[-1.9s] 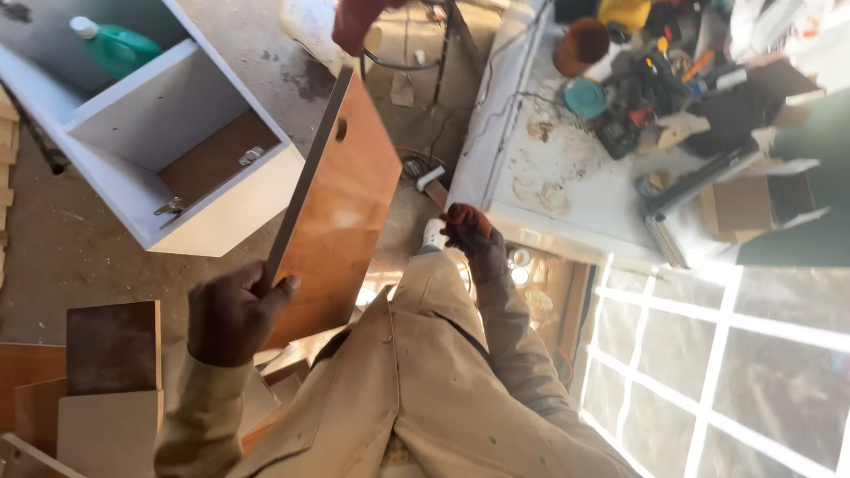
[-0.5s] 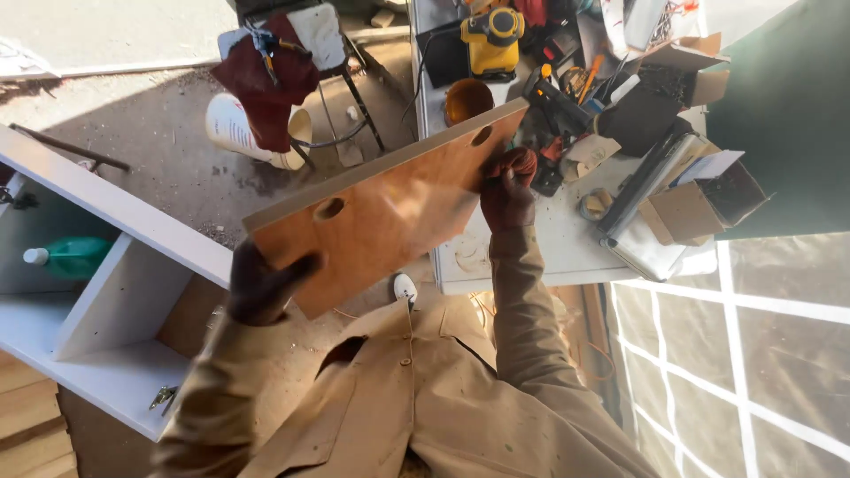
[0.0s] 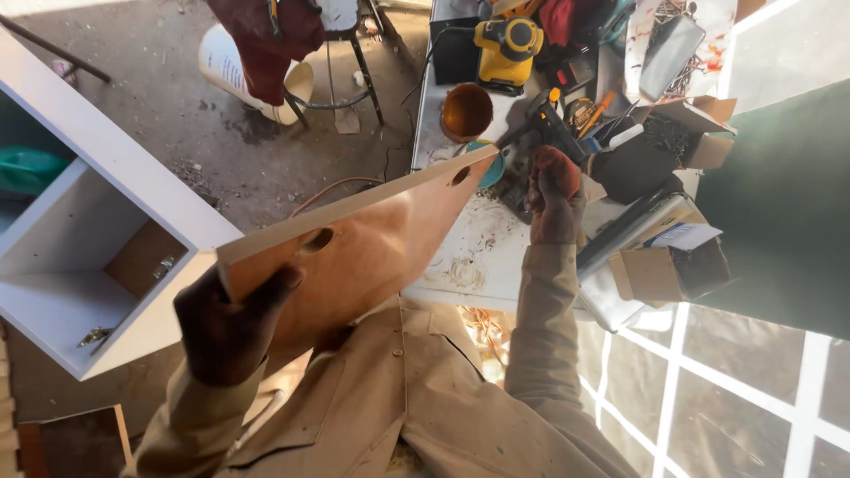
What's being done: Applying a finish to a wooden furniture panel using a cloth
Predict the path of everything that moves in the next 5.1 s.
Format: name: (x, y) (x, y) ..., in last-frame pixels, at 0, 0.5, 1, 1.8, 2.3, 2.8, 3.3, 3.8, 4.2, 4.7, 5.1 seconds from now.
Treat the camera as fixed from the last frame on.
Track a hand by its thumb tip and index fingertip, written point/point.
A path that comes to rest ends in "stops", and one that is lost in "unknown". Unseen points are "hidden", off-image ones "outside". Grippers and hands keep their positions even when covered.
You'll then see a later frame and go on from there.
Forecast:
wooden cabinet door panel: (356, 255) (352, 254) (341, 252) (345, 257) (345, 264) (345, 265) (368, 255) (386, 223) (380, 269) (372, 308) (387, 318)
stained reddish-orange cloth pad: (558, 167) (515, 93) (468, 94) (469, 90) (457, 96) (477, 85) (505, 61) (528, 45) (412, 234) (393, 277) (417, 291)
left hand: (308, 264)/(278, 260) (285, 292)/(258, 291) (283, 299)/(258, 300) (302, 314)/(281, 309) (301, 322)/(275, 314) (299, 319)/(280, 304) (328, 317)/(311, 345) (361, 307)/(331, 289) (384, 293)/(354, 273) (390, 308)/(365, 282) (401, 319)/(378, 289)
right hand: (542, 170)/(551, 168) (501, 93)/(498, 86) (466, 109)/(473, 88) (461, 102)/(468, 83) (447, 112)/(451, 93) (470, 96)/(472, 81) (494, 70)/(486, 57) (514, 65)/(498, 63) (416, 288)/(395, 227) (388, 328)/(369, 283) (414, 337)/(396, 285)

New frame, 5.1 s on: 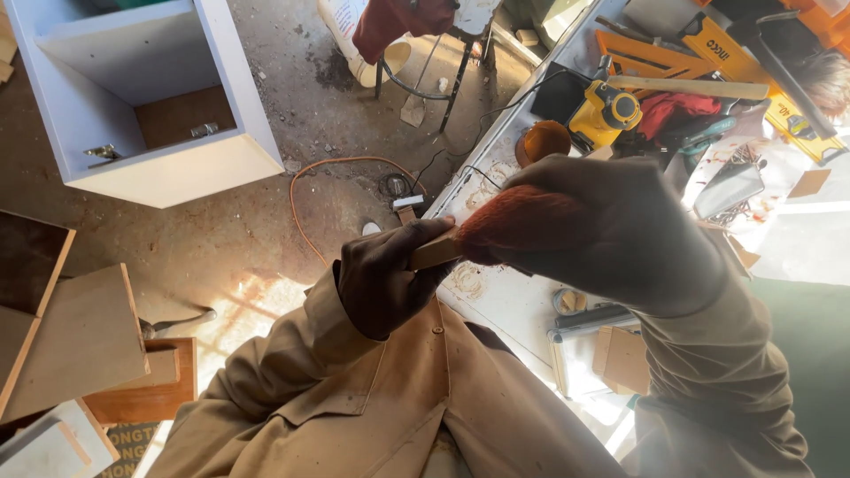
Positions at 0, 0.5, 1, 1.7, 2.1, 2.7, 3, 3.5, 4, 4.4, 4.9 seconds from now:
wooden cabinet door panel: (445, 247) (470, 251) (477, 249) (393, 262) (384, 262) (353, 257) (261, 260) (199, 228) outside outside outside
stained reddish-orange cloth pad: (518, 220) (537, 221) (522, 259) (466, 295) (455, 290) (331, 325) (236, 326) (247, 255) (447, 120) (473, 83) (453, 6)
left hand: (457, 254)/(450, 220) (453, 271)/(447, 241) (418, 299)/(421, 266) (338, 326)/(359, 296) (322, 323)/(344, 294) (295, 300)/(281, 277) (222, 324)/(224, 292) (165, 279)/(151, 257) (178, 29)/(144, 52) outside outside
right hand: (489, 258)/(504, 207) (503, 248)/(508, 218) (498, 263)/(494, 257) (443, 286)/(445, 301) (428, 285)/(441, 279) (317, 337)/(348, 312) (212, 340)/(232, 318) (237, 269)/(226, 232) (436, 117)/(437, 114) (447, 86)/(468, 86) outside

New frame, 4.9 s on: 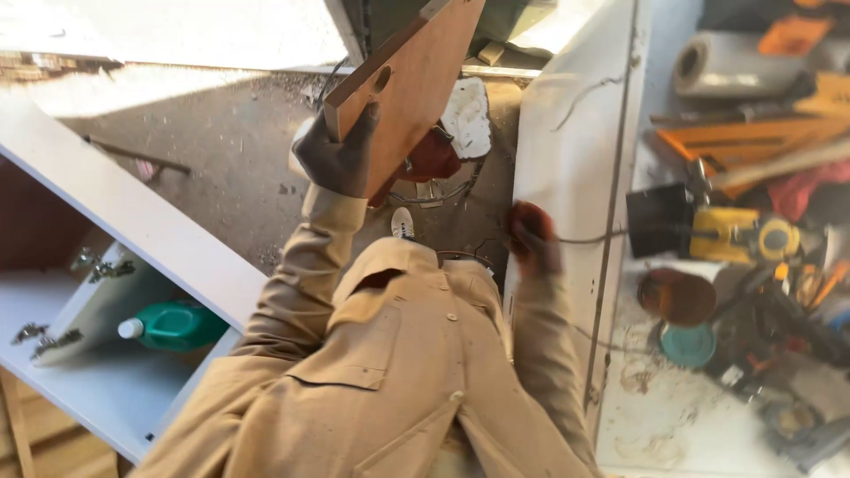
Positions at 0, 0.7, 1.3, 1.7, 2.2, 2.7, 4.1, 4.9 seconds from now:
wooden cabinet door panel: (409, 86) (256, 71) (349, 3) (357, 21) (388, 16) (422, 9) (467, 36) (456, 25)
stained reddish-orange cloth pad: (529, 226) (434, 120) (487, 109) (517, 115) (523, 182) (601, 158) (684, 285) (707, 278)
yellow and black hand tool: hidden (400, 114) (443, 111) (446, 97) stops
left hand: (375, 103)/(360, 121) (208, 92)/(196, 112) (298, 29)/(278, 23) (310, 73)/(298, 64) (330, 50)/(323, 40) (371, 9)/outside (426, 41)/(416, 29) (412, 35)/(402, 20)
right hand: (513, 229)/(518, 208) (424, 127)/(432, 121) (475, 109)/(493, 103) (498, 111)/(516, 101) (509, 179)/(526, 170) (643, 174)/(578, 164) (684, 287)/(687, 272) (699, 281)/(713, 281)

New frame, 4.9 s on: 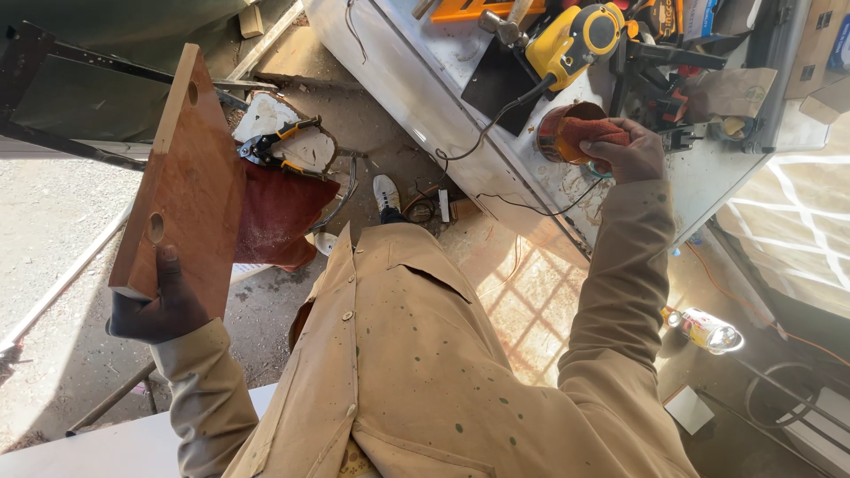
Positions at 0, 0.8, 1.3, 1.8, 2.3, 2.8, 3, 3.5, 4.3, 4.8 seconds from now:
wooden cabinet door panel: (186, 186) (171, 206) (154, 266) (147, 289) (144, 280) (135, 286) (133, 293) (141, 299) (155, 295) (161, 294)
stained reddish-orange cloth pad: (588, 135) (617, 126) (192, 249) (189, 221) (160, 260) (132, 330) (159, 251) (152, 295) (155, 361) (158, 357)
left hand: (163, 242)/(141, 239) (168, 253)/(161, 259) (183, 301)/(165, 296) (183, 321)/(170, 315) (176, 311)/(162, 309) (168, 309)/(156, 306) (169, 309)/(157, 306) (174, 307)/(165, 303) (196, 303)/(184, 287) (203, 292)/(188, 284)
right hand: (584, 147)/(595, 131) (619, 152)/(628, 110) (208, 250)/(175, 248) (216, 214)/(180, 227) (178, 252)/(155, 269) (156, 320)/(133, 339) (179, 240)/(147, 255) (168, 286)/(143, 300) (173, 350)/(153, 370) (172, 347)/(154, 365)

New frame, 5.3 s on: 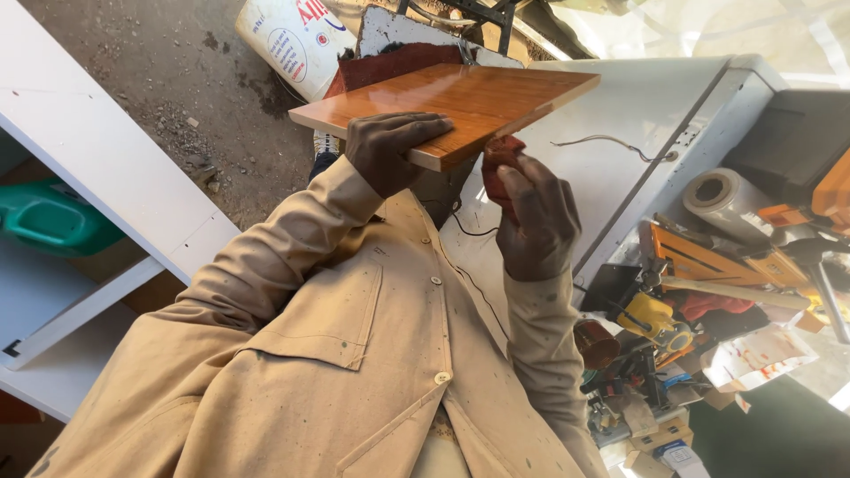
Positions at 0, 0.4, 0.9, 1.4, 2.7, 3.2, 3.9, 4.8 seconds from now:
wooden cabinet door panel: (449, 106) (456, 106) (460, 105) (463, 105) (463, 105) (473, 102) (486, 101) (482, 104)
stained reddish-orange cloth pad: (502, 166) (557, 124) (470, 171) (535, 135) (458, 179) (482, 157) (493, 136) (574, 221)
left hand: (453, 150)/(448, 132) (428, 138)/(436, 131) (423, 138)/(430, 129) (412, 139)/(433, 129) (438, 146)/(435, 129) (435, 139)/(435, 125) (420, 136)/(424, 116) (432, 139)/(434, 115)
right hand: (515, 182)/(500, 169) (574, 141)/(558, 124) (490, 193)/(468, 180) (550, 153)/(532, 127) (476, 203)/(446, 190) (489, 185)/(475, 176) (486, 160)/(489, 157) (558, 235)/(584, 215)

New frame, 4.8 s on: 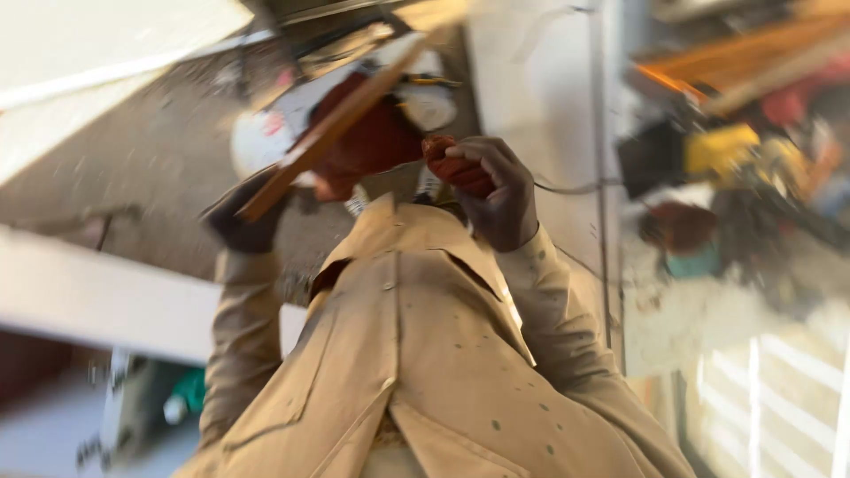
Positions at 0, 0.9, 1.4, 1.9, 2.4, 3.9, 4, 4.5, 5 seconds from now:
stained reddish-orange cloth pad: (452, 162) (710, 229) (712, 238) (701, 238) (723, 253) (391, 103) (365, 125) (362, 122) (441, 60)
left hand: (322, 184)/(305, 168) (295, 166)/(263, 159) (298, 168)/(269, 158) (296, 173)/(267, 161) (299, 172)/(269, 160) (285, 188)/(270, 177) (287, 190)/(271, 178) (284, 187)/(269, 176) (290, 187)/(275, 171)
right hand: (456, 181)/(447, 153) (707, 239)/(716, 223) (718, 251)/(732, 245) (712, 250)/(717, 249) (734, 276)/(730, 264) (415, 115)/(395, 111) (395, 138)/(368, 133) (370, 133)/(359, 132) (452, 69)/(442, 71)

